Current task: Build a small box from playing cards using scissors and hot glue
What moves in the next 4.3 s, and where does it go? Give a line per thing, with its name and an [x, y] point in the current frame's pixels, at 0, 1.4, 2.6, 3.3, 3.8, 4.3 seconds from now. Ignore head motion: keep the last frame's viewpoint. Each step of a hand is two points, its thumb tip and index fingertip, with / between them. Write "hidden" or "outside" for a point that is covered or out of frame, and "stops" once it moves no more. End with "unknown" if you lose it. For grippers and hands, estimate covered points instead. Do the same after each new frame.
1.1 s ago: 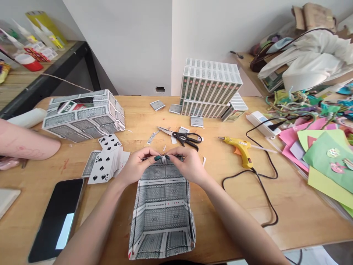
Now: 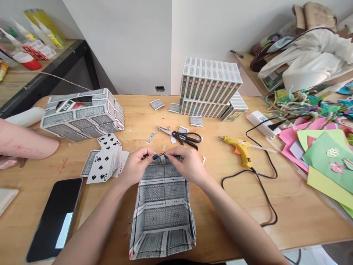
open playing-card box: [163, 209] [163, 209] [166, 212] [165, 213] [165, 209] [168, 191]
left hand: [160, 155]/[158, 159] [155, 161]/[160, 157] [145, 178]/[144, 161] [142, 175]/[145, 161] [150, 159]/[158, 157] [148, 151]/[157, 149]
right hand: [169, 156]/[163, 158] [168, 157]/[162, 158] [157, 160]/[154, 164] [161, 167]/[155, 169] [173, 156]/[169, 143] [181, 149]/[172, 145]

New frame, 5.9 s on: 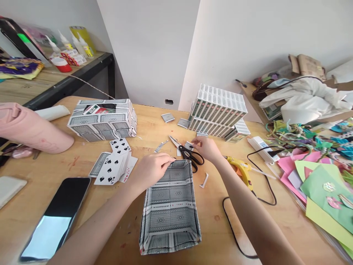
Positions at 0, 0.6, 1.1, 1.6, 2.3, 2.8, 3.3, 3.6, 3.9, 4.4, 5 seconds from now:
black-handled scissors: [186, 152] [174, 150] stops
folded playing-card piece: [189, 146] [189, 148] [193, 144] [187, 154] [181, 158] [179, 160] [177, 162] [176, 162] [177, 161] [177, 160] [180, 159]
right hand: [192, 147]/[190, 145] [193, 150]/[189, 148] [201, 145]/[195, 142] [198, 153]/[192, 153] [189, 159]/[185, 161] [189, 158]/[186, 162] [186, 159]/[184, 163] [186, 161]/[179, 160] [184, 158]/[181, 159] [184, 158]/[178, 158] [190, 158]/[188, 161]

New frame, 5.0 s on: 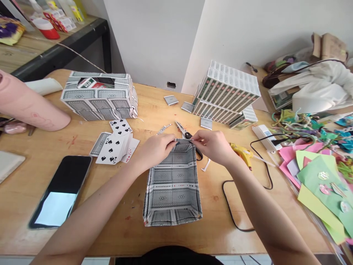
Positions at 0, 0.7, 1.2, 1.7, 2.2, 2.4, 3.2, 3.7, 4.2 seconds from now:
right hand: [194, 142]/[191, 145] [192, 142]/[192, 145] [192, 143]/[192, 146] [190, 141]/[188, 145] stops

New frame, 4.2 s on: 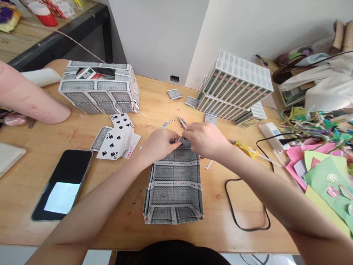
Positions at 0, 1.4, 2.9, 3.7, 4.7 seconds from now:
open playing-card box: [174, 183] [173, 184] [177, 181] [206, 176] [196, 179]
left hand: [179, 143]/[178, 146] [180, 144]/[177, 148] [176, 140]/[175, 143] [207, 145]/[207, 137] [206, 187]/[215, 126]
right hand: [195, 140]/[189, 143] [194, 142]/[189, 147] [201, 132]/[197, 126] [233, 157]/[222, 157] [200, 173]/[200, 173]

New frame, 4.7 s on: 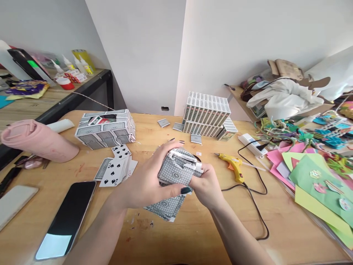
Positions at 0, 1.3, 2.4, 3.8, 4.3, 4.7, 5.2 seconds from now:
open playing-card box: [174, 183] [172, 174] [173, 175] [177, 191] stops
left hand: [183, 188]/[182, 145] [185, 185]/[179, 148] [183, 180]/[177, 149] [158, 155]/[168, 153] [157, 170]/[170, 155] [158, 169]/[170, 158] [160, 165]/[169, 153]
right hand: [175, 177]/[177, 179] [191, 164]/[189, 180] [194, 162]/[190, 177] [165, 163]/[163, 164] [169, 162]/[165, 164] [169, 169]/[163, 167] [170, 164]/[164, 168]

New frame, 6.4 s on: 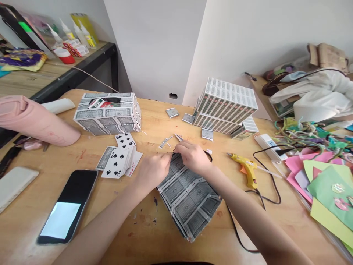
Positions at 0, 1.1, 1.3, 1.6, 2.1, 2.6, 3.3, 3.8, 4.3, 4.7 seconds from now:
open playing-card box: [188, 195] [189, 196] [189, 195] [189, 196] [188, 194] [170, 197] [170, 196] [170, 196] [168, 204] [167, 204]
left hand: [168, 157]/[167, 161] [168, 156]/[170, 157] [168, 156]/[169, 158] [169, 157]/[169, 159] [168, 160]/[170, 156] [167, 160]/[169, 159] [167, 160]/[169, 159] [173, 155]/[174, 155] [179, 163]/[181, 166] [175, 162]/[174, 168]
right hand: [184, 152]/[175, 156] [185, 151]/[173, 154] [185, 151]/[173, 154] [183, 152]/[174, 155] [182, 150]/[172, 153] [178, 149]/[173, 154] [176, 152]/[173, 155] [191, 148]/[185, 149] [176, 175]/[178, 149] [179, 165]/[176, 151]

